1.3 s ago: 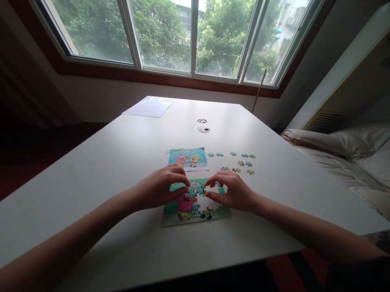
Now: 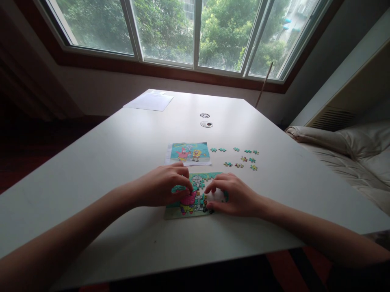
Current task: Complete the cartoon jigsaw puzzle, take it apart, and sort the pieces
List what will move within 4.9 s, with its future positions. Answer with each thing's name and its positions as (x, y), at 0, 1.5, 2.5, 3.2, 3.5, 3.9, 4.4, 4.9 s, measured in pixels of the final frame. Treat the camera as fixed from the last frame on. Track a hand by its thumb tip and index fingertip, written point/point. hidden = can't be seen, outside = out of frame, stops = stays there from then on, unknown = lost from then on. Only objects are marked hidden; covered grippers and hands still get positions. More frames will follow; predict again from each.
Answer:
left hand: (186, 193)/(193, 195) (191, 192)/(194, 193) (191, 188)/(194, 188) (191, 188)/(194, 188) stops
right hand: (210, 206)/(207, 196) (222, 181)/(219, 179) (263, 157)/(259, 156) (255, 157)/(252, 157) (266, 150)/(262, 149) (265, 149)/(261, 147) (257, 150)/(253, 149) (250, 151)/(247, 150)

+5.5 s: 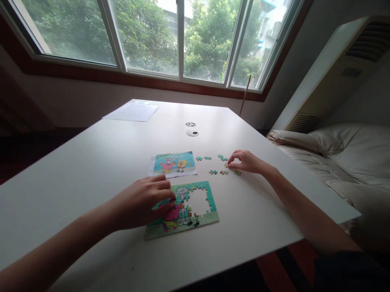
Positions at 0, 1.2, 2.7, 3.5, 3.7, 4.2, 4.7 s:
green and yellow puzzle piece: (213, 172) (212, 173) (190, 189) (189, 185) (189, 185) (190, 187) (188, 195)
left hand: (171, 205)/(174, 204) (171, 205)/(175, 205) (181, 197)/(181, 199) (184, 194)/(184, 197) (185, 195)/(185, 198) (187, 197)/(187, 199) (184, 196)/(183, 199)
right hand: (230, 167)/(229, 165) (214, 177)/(215, 173) (192, 192)/(193, 189) (190, 194)/(189, 191) (191, 191)/(190, 188) (191, 192)/(192, 191) (189, 197)/(188, 194)

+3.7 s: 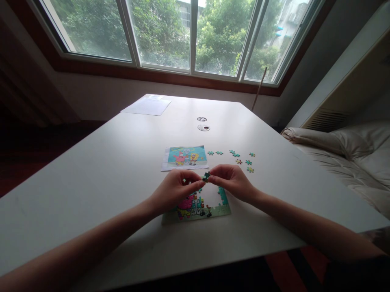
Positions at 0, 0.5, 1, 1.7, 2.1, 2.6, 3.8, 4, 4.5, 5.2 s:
green and yellow puzzle piece: (206, 176) (207, 178) (205, 185) (210, 180) (215, 201) stops
left hand: (205, 184)/(204, 187) (206, 186)/(205, 188) (204, 185)/(202, 188) (200, 191)/(199, 194) (206, 227)/(214, 217) (205, 228)/(214, 215) (183, 188)/(187, 179) (183, 189)/(186, 183) (183, 189)/(184, 184) (183, 188)/(184, 186)
right hand: (210, 181)/(209, 178) (210, 182)/(211, 181) (209, 187)/(206, 184) (215, 179)/(214, 180) (219, 195)/(218, 199) (215, 197)/(214, 198) (249, 157)/(250, 157) (255, 154)/(253, 154) (256, 158)/(254, 158) (261, 162)/(260, 161)

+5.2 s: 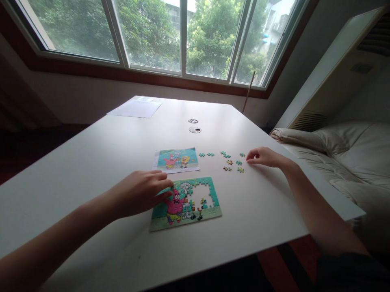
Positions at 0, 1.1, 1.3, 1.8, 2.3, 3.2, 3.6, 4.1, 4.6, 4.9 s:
teal puzzle piece with yellow patch: (242, 155) (235, 154) (217, 167) (196, 186) (193, 183) (193, 190) (192, 193) (192, 198) stops
left hand: (169, 193)/(171, 191) (170, 191)/(173, 189) (180, 185)/(180, 187) (193, 191)/(192, 196) (190, 185)/(189, 189) (193, 190)/(190, 194) (190, 189)/(189, 194) (166, 200)/(175, 202) (171, 206)/(183, 205) (171, 204)/(182, 204)
right hand: (249, 162)/(247, 162) (237, 155)/(236, 153) (222, 163)/(218, 161) (198, 184)/(196, 179) (201, 183)/(198, 181) (199, 188)/(198, 187) (200, 192)/(199, 192) (196, 198)/(195, 197) (194, 197)/(193, 197) (195, 198)/(192, 200)

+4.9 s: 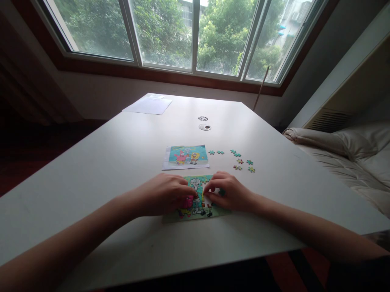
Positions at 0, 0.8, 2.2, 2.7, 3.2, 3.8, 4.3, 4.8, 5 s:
yellow multicolored puzzle piece: (238, 168) (238, 168) (238, 168) (238, 167) (238, 169) (236, 169) (234, 173) (212, 189) (207, 192)
left hand: (186, 199)/(197, 200) (180, 193)/(189, 193) (182, 188)/(189, 188) (184, 188)/(188, 189) (184, 188)/(188, 189) (186, 190)/(190, 191) (188, 191)/(192, 192) (192, 201)/(201, 200) (192, 200)/(199, 201)
right hand: (209, 195)/(206, 196) (228, 200)/(221, 179) (255, 161)/(255, 163) (244, 169)/(241, 168) (242, 169)/(238, 169) (239, 173)/(237, 170) (237, 173)/(237, 172) (214, 191)/(211, 184) (210, 192)/(206, 189)

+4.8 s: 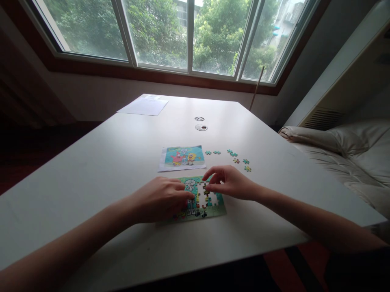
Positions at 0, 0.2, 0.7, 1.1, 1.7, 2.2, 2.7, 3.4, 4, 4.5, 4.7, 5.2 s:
yellow multicolored puzzle piece: (205, 189) (200, 193) stops
yellow-green puzzle piece: (247, 169) (247, 169) (247, 169) (247, 169) (247, 169) (247, 169) (248, 167) (242, 171) (240, 173) (234, 175) (216, 184) (205, 194)
left hand: (185, 201)/(194, 201) (184, 201)/(193, 201) (183, 202)/(193, 201) (183, 201)/(193, 201) (184, 201)/(193, 202) (185, 203)/(197, 201) (185, 204)/(202, 203) (185, 199)/(194, 197) (185, 200)/(194, 197) (186, 199)/(195, 196) (185, 198)/(197, 196) (185, 202)/(200, 199)
right hand: (207, 191)/(204, 184) (203, 192)/(199, 189) (203, 195)/(201, 193) (201, 196)/(201, 194) (202, 197)/(201, 194) (244, 161)/(242, 163) (251, 171)/(248, 167) (245, 173)/(245, 171) (245, 176)/(244, 174) (238, 178)/(238, 175) (220, 186)/(218, 181) (208, 193)/(207, 190)

